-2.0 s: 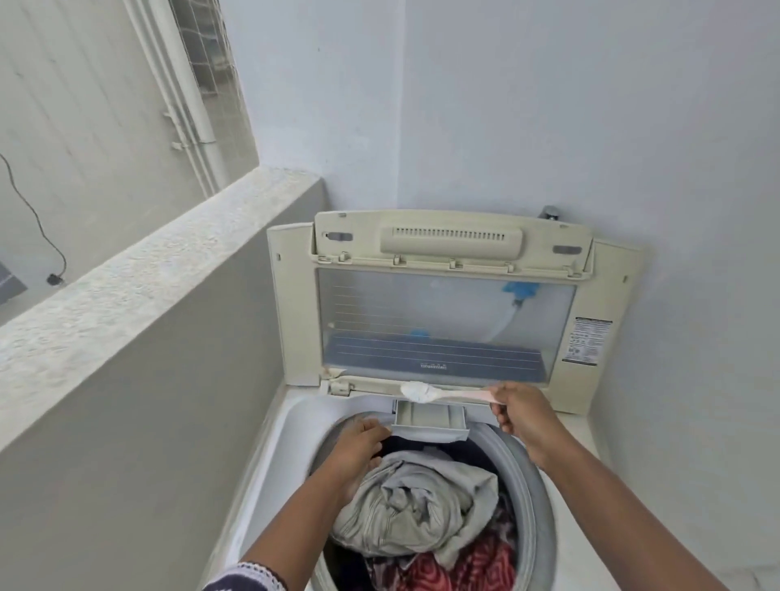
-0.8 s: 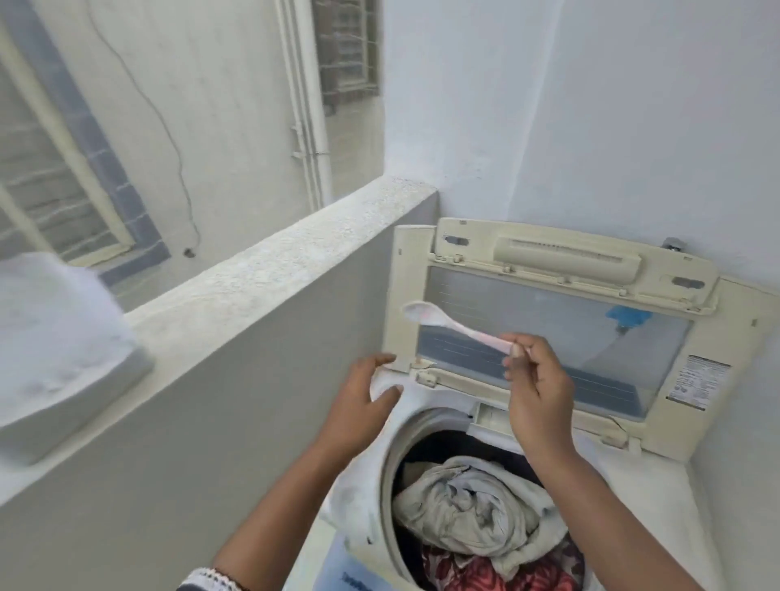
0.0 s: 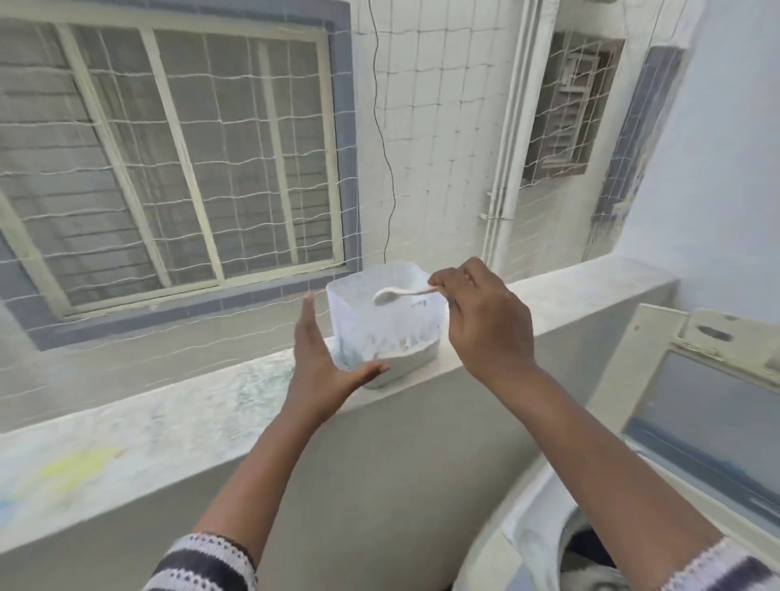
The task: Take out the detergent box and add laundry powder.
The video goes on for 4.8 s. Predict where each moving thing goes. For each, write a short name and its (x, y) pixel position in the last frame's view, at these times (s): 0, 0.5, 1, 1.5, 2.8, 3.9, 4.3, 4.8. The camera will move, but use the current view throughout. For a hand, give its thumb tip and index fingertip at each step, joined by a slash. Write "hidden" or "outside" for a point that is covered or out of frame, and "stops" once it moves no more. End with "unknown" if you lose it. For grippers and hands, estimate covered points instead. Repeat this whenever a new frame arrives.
pink plastic spoon: (417, 292) (434, 310) (436, 360) (433, 335) (525, 298) outside outside outside
translucent laundry powder container: (386, 324) (408, 332) (418, 336) (407, 324) (380, 321) stops
left hand: (388, 364)/(311, 291) (385, 391)/(351, 306) (393, 389)/(357, 302) (389, 384)/(343, 298) (494, 418)/(500, 393) (703, 541)/(694, 538) (704, 563)/(709, 557) (680, 540)/(668, 516)
right hand: (453, 292)/(436, 283) (485, 329)/(457, 313) (465, 363)/(453, 368) (468, 333)/(450, 332) (577, 303)/(564, 300) outside outside outside

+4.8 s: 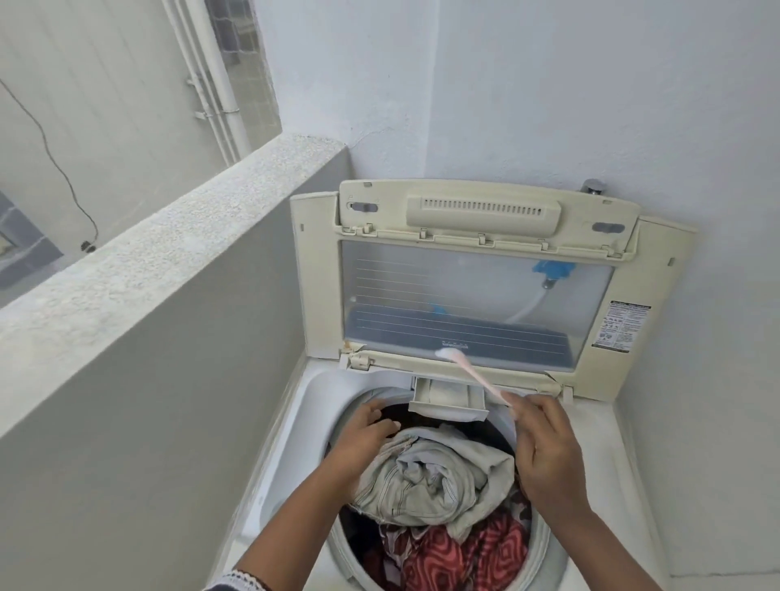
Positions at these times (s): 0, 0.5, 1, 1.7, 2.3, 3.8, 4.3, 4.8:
pink plastic spoon: (478, 377) (202, 325) outside outside outside outside outside outside
left hand: (397, 425)/(390, 402) (184, 465)/(184, 412) outside outside outside outside outside (69, 512)/(68, 479)
right hand: (522, 411)/(508, 389) (282, 339)/(253, 329) outside outside outside outside outside (76, 297)/(21, 310)

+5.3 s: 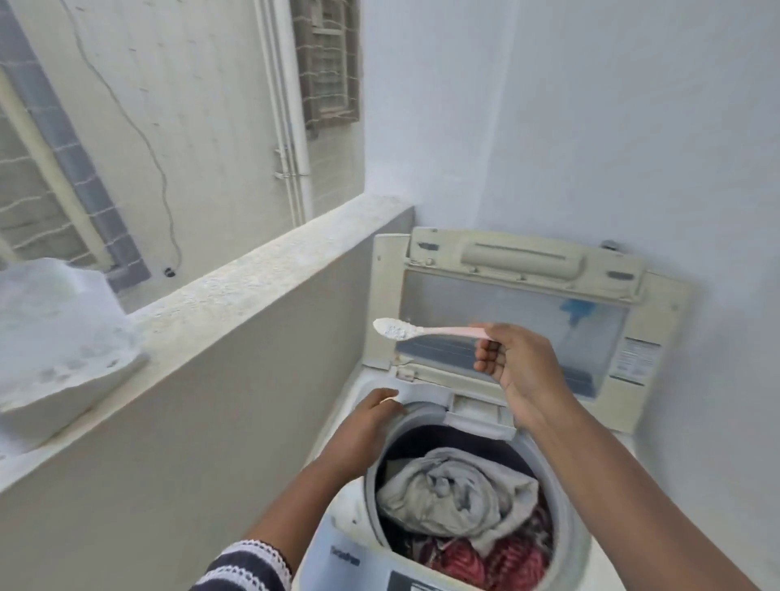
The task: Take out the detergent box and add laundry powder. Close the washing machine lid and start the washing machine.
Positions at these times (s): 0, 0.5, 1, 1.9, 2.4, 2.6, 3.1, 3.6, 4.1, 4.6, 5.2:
pink plastic spoon: (436, 330) (522, 382) (504, 414) (490, 368) (289, 281) (147, 261) (52, 316) outside hidden hidden hidden
left hand: (384, 426)/(403, 408) (464, 424)/(456, 407) (459, 436)/(464, 416) (434, 400)/(428, 375) (222, 357)/(210, 317) (79, 385)/(59, 336) (22, 417)/(6, 369) (312, 387)/(320, 365) (441, 417)/(435, 376) (447, 409)/(451, 368) (442, 401)/(444, 372)
right hand: (485, 330)/(469, 329) (565, 389)/(552, 385) (539, 418)/(529, 415) (542, 354)/(518, 366) (355, 259)/(329, 271) (221, 231)/(198, 244) (70, 297)/(93, 247) (410, 387)/(407, 365) (516, 429)/(523, 390) (520, 429)/(530, 396) (530, 414)/(526, 398)

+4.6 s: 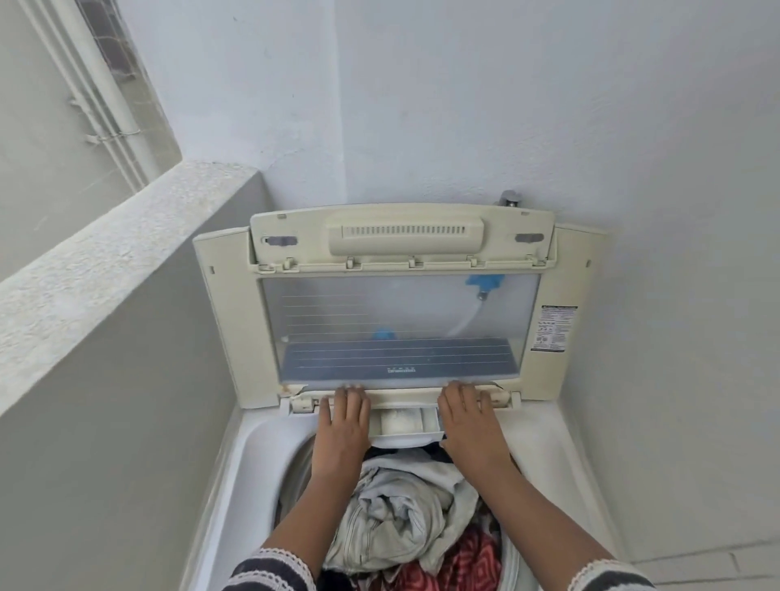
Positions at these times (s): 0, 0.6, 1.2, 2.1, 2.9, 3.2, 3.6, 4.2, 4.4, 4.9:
folding washing machine lid with window: (402, 311) (402, 311) (402, 311) (410, 379) (411, 517) (410, 524) stops
left hand: (363, 431)/(356, 382) (355, 420)/(350, 388) (394, 212)/(366, 185) (416, 351)/(338, 366) outside outside outside outside outside outside
right hand: (448, 430)/(452, 389) (455, 408)/(448, 394) (423, 200)/(446, 177) (445, 362)/(480, 368) outside outside outside outside outside outside

